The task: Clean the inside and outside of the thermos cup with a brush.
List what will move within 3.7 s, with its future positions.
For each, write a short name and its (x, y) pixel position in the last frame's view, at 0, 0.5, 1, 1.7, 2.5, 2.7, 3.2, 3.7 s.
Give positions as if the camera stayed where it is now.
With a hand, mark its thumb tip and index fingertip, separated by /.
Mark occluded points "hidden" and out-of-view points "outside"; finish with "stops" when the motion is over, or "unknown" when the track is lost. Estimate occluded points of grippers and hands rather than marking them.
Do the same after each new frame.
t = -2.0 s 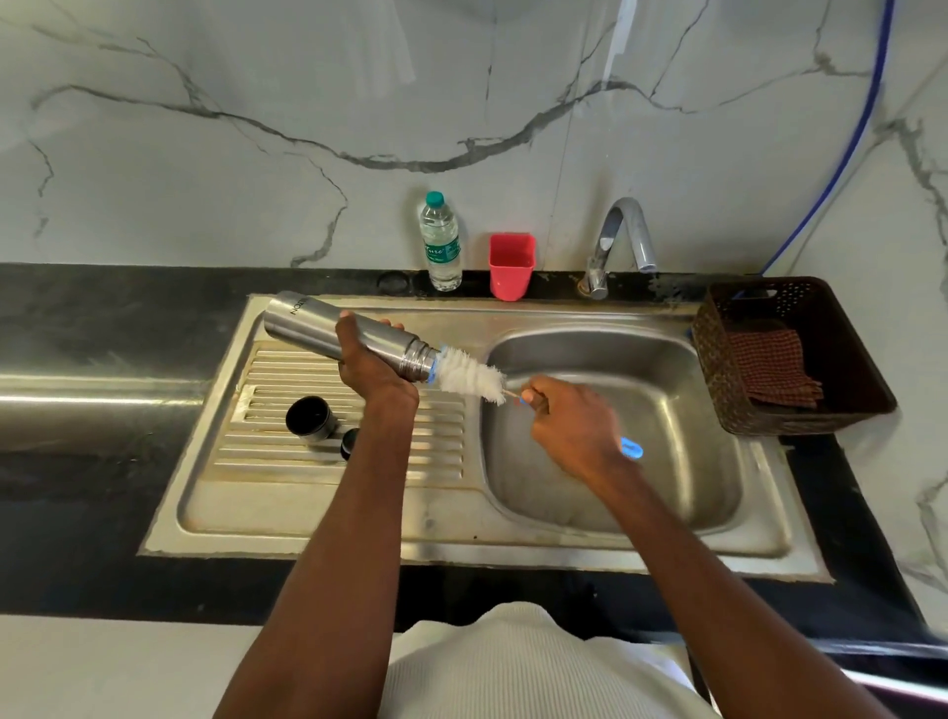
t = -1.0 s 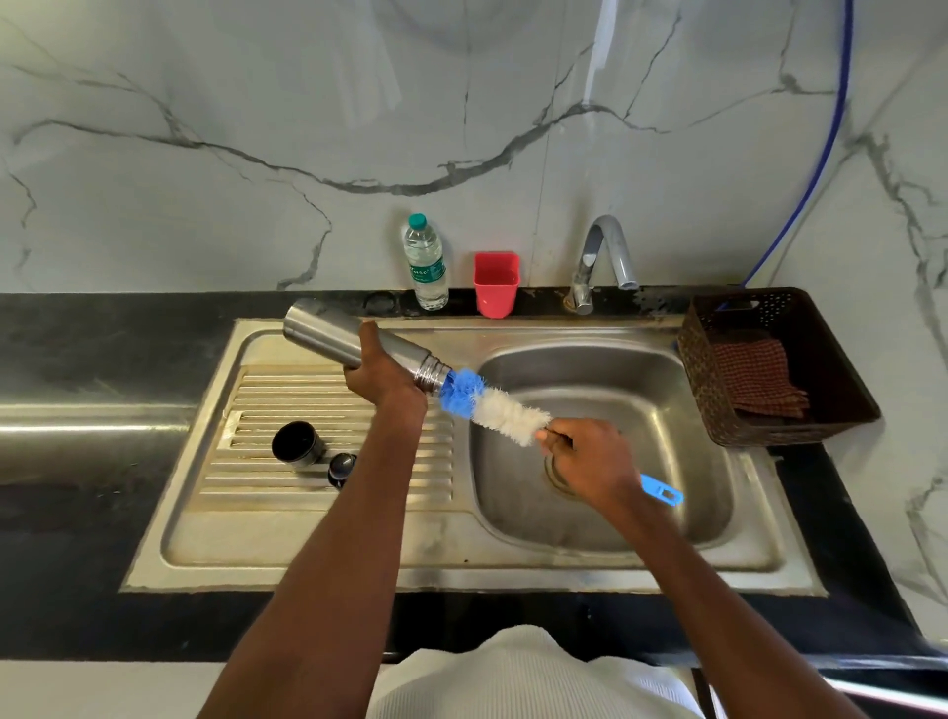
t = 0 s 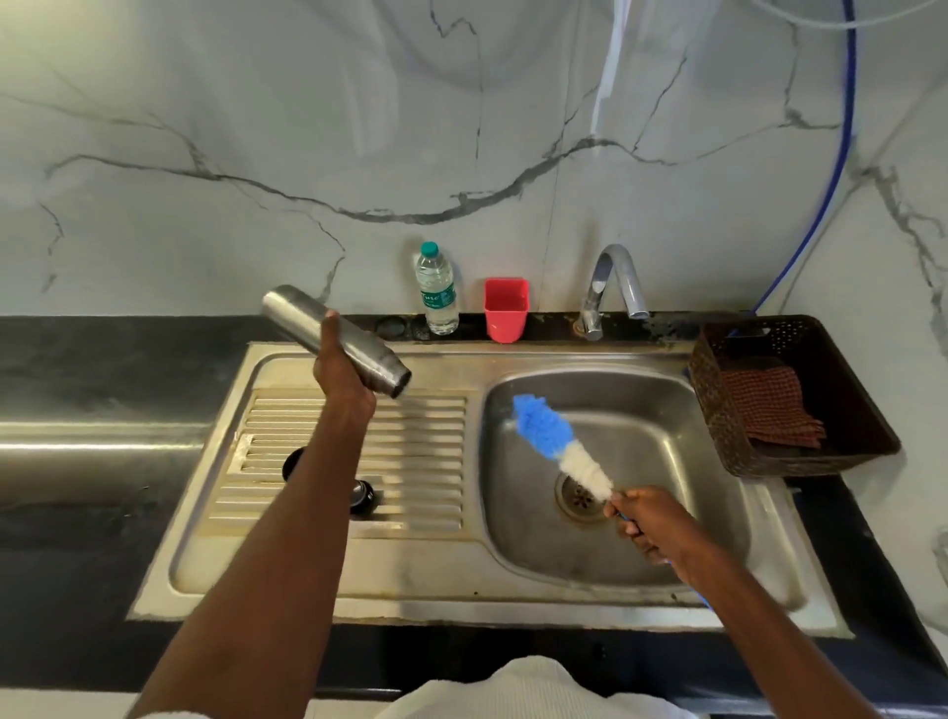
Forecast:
stainless steel thermos bottle: (336, 341) (446, 409) (436, 427) (444, 420) (452, 432) (465, 440) (470, 439) (457, 417)
blue and white bottle brush: (595, 480) (521, 458) (536, 421) (527, 470) (575, 414) (568, 408) (563, 400) (543, 444)
left hand: (342, 314)/(354, 335) (428, 390)/(457, 410) (425, 391)/(465, 413) (437, 400)/(451, 413) (447, 399)/(486, 418) (465, 407)/(493, 421) (488, 424)/(481, 402) (443, 390)/(478, 392)
right hand: (613, 496)/(606, 515) (543, 483)/(533, 415) (569, 451)/(534, 388) (565, 487)/(525, 437) (571, 428)/(577, 385) (568, 417)/(571, 390) (567, 409)/(559, 374) (544, 459)/(530, 422)

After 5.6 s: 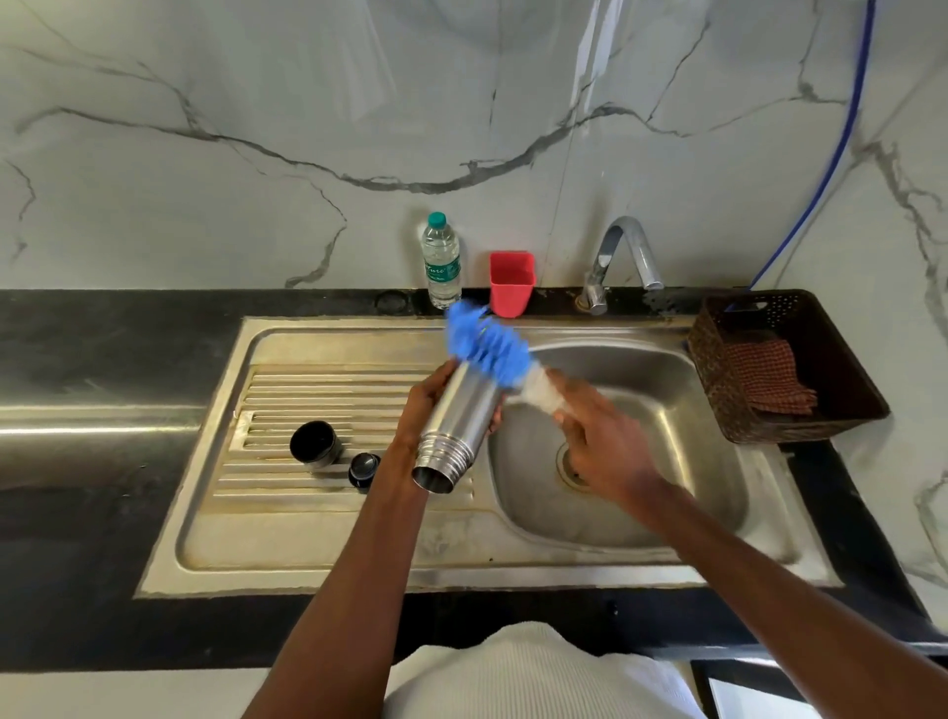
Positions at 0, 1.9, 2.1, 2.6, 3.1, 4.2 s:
stainless steel thermos bottle: (464, 414) (477, 416) (483, 407) (425, 382) (466, 360) (479, 343)
blue and white bottle brush: (550, 399) (570, 413) (568, 386) (569, 432) (571, 388) (571, 407)
left hand: (467, 376)/(492, 389) (471, 382)/(489, 397) (480, 344)/(510, 366) (409, 345)/(396, 362) (470, 342)/(437, 350) (474, 319)/(453, 321)
right hand: (562, 411)/(556, 365) (576, 426)/(563, 383) (570, 402)/(567, 356) (571, 447)/(568, 384) (582, 412)/(575, 356) (585, 416)/(571, 393)

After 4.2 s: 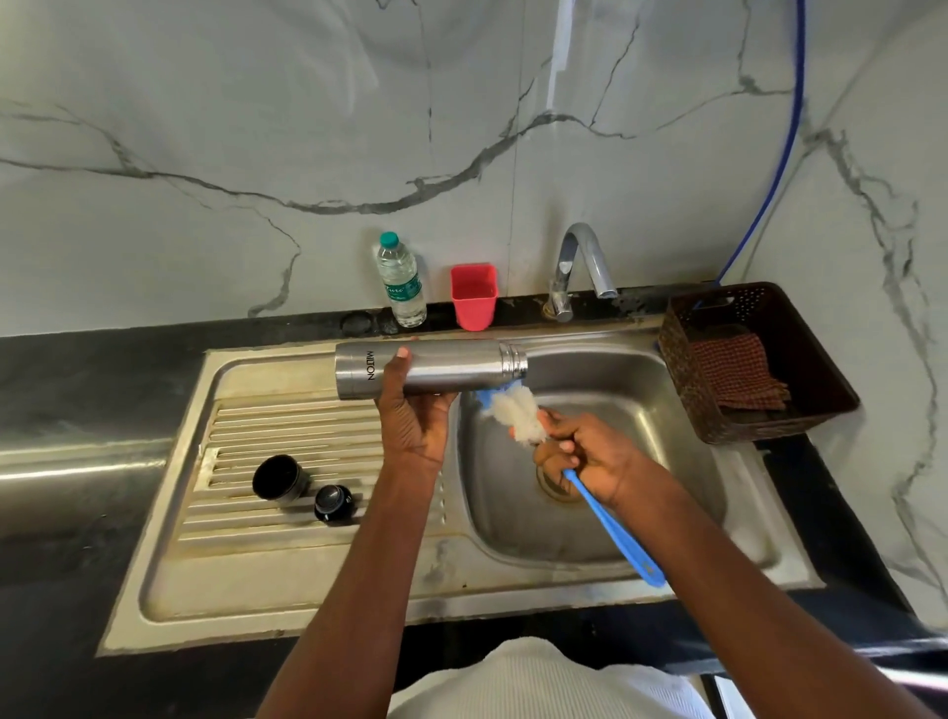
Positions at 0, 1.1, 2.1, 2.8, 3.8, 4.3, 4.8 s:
stainless steel thermos bottle: (430, 368) (436, 381) (456, 381) (446, 366) (439, 384) (425, 387) (428, 383)
blue and white bottle brush: (529, 427) (541, 433) (581, 423) (539, 430) (541, 416) (544, 434) (570, 436)
left hand: (415, 347)/(406, 345) (447, 346)/(399, 362) (447, 352)/(433, 359) (463, 361)/(420, 331) (436, 346)/(400, 379) (429, 357)/(394, 377) (416, 361)/(415, 368)
right hand: (542, 436)/(528, 412) (542, 447)/(545, 403) (592, 413)/(562, 386) (546, 434)/(527, 430) (541, 432)/(541, 385) (560, 469)/(541, 407) (584, 436)/(557, 412)

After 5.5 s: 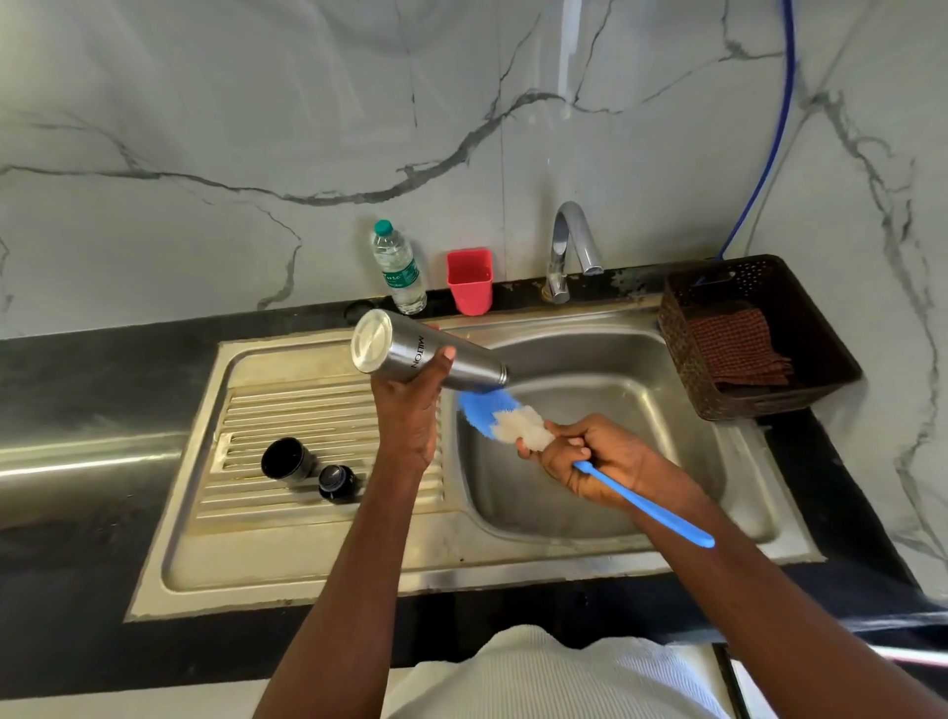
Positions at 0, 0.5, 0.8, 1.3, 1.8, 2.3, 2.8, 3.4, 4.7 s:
stainless steel thermos bottle: (428, 354) (425, 365) (406, 355) (424, 358) (428, 350) (448, 368) (486, 379) (499, 382) (465, 386)
blue and white bottle brush: (535, 433) (535, 422) (529, 426) (574, 407) (525, 405) (589, 409) (555, 400) (546, 393) (560, 427)
left hand: (455, 355)/(415, 324) (433, 348)/(399, 354) (404, 331)/(374, 349) (418, 336)/(416, 339) (436, 342)/(400, 327) (479, 363)/(426, 338) (515, 389)/(482, 347) (529, 398)/(498, 352) (427, 336)/(474, 346)
right hand: (545, 437)/(524, 439) (547, 415)/(538, 378) (540, 434)/(529, 381) (590, 411)/(559, 385) (531, 413)/(508, 404) (566, 405)/(582, 370) (552, 409)/(533, 348) (551, 414)/(528, 354) (545, 436)/(545, 388)

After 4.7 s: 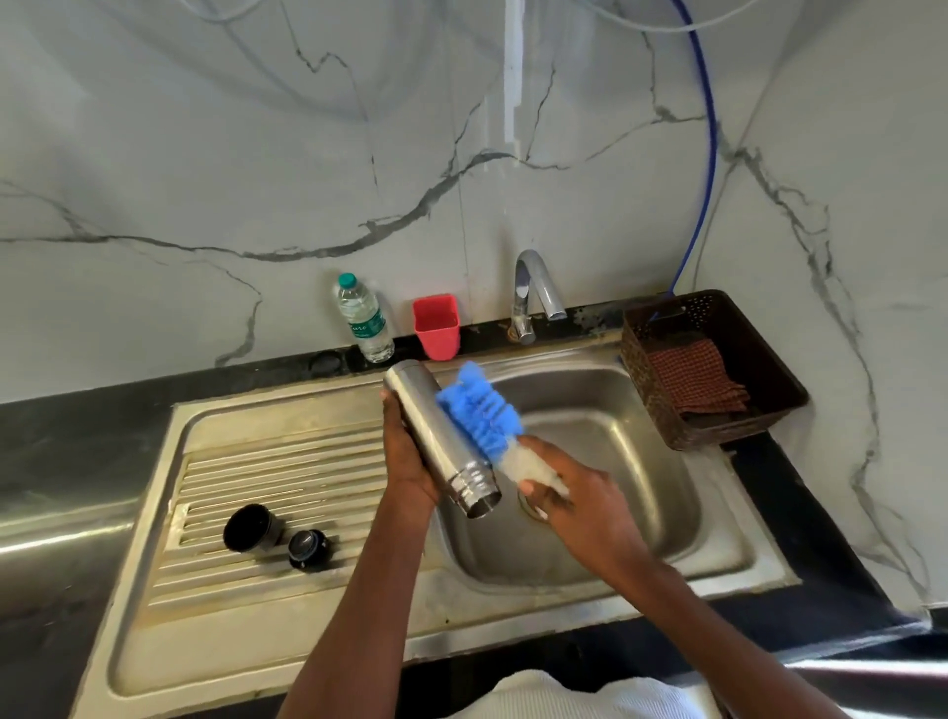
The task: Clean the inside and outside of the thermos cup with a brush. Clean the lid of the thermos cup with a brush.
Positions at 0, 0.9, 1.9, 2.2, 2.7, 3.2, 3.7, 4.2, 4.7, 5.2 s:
stainless steel thermos bottle: (440, 436) (266, 433) (202, 443) stops
blue and white bottle brush: (539, 474) (458, 482) (342, 508) (339, 512) (365, 515) (414, 482) (496, 460) (516, 465) (506, 470) (500, 471)
steel cup-shaped thermos lid with black lining: (253, 529) (253, 529) (253, 529) (253, 529) (250, 530) (289, 486) (401, 414) (429, 422) stops
left hand: (399, 389)/(447, 394) (283, 419)/(215, 407) (227, 437)/(155, 412) (230, 442)/(156, 414) (254, 565)/(231, 514) (309, 493)/(272, 460) (399, 389)/(400, 410) (406, 379)/(435, 397) (407, 406)/(426, 403) (415, 403)/(420, 410)
right hand: (525, 484)/(521, 435) (444, 474)/(458, 464) (323, 503)/(345, 485) (321, 509)/(343, 489) (343, 539)/(372, 496) (404, 508)/(411, 464) (491, 480)/(487, 440) (510, 469)/(514, 445) (501, 470)/(507, 454) (490, 466)/(495, 453)

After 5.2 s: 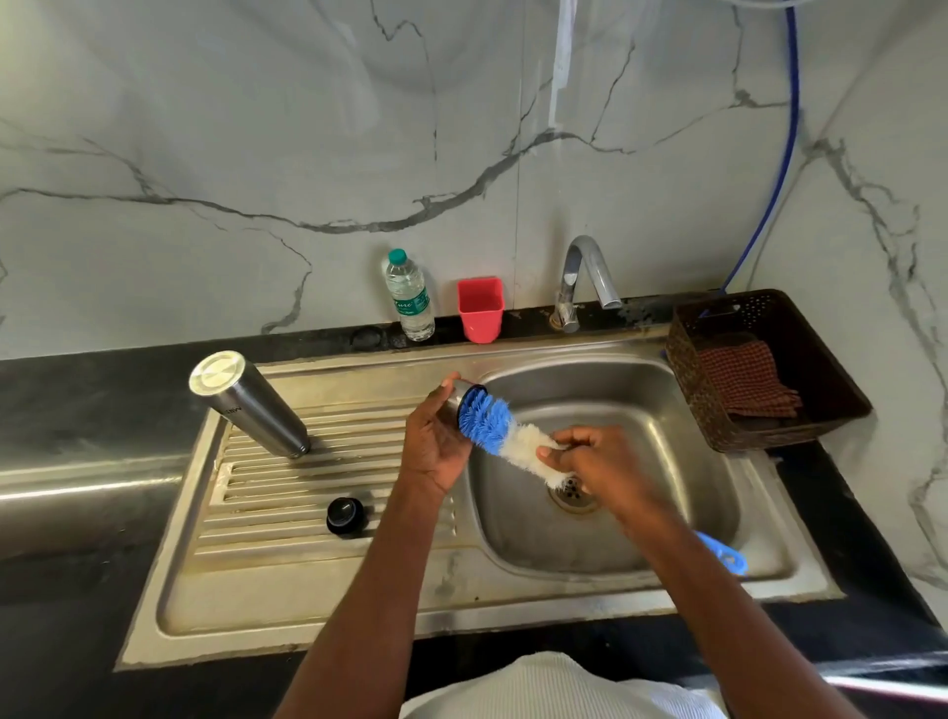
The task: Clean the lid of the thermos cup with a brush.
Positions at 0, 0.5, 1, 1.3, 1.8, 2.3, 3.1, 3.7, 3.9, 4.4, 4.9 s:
blue and white bottle brush: (544, 457) (550, 452) (552, 454) (553, 447) (561, 451) (560, 448) (541, 464) (554, 441) (547, 439) (538, 436) (539, 422)
steel cup-shaped thermos lid with black lining: (465, 405) (471, 399) (468, 413) (461, 430) (474, 437) (475, 432) (447, 393) (458, 408) (466, 407) (457, 411) (477, 393)
left hand: (461, 383)/(464, 390) (467, 380)/(473, 383) (464, 391)/(470, 392) (472, 398)/(470, 410) (481, 411)/(481, 414) (473, 398)/(488, 412) (470, 384)/(465, 381) (452, 404)/(455, 398) (453, 397)/(466, 397) (441, 390)/(454, 394) (465, 373)/(499, 385)
right hand: (534, 451)/(540, 438) (543, 448)/(551, 436) (544, 454)/(555, 432) (551, 458)/(544, 424) (559, 463)/(554, 430) (560, 462)/(556, 428) (544, 464)/(541, 477) (546, 440)/(560, 438) (533, 448)/(552, 434) (528, 449)/(538, 420) (541, 440)/(532, 383)

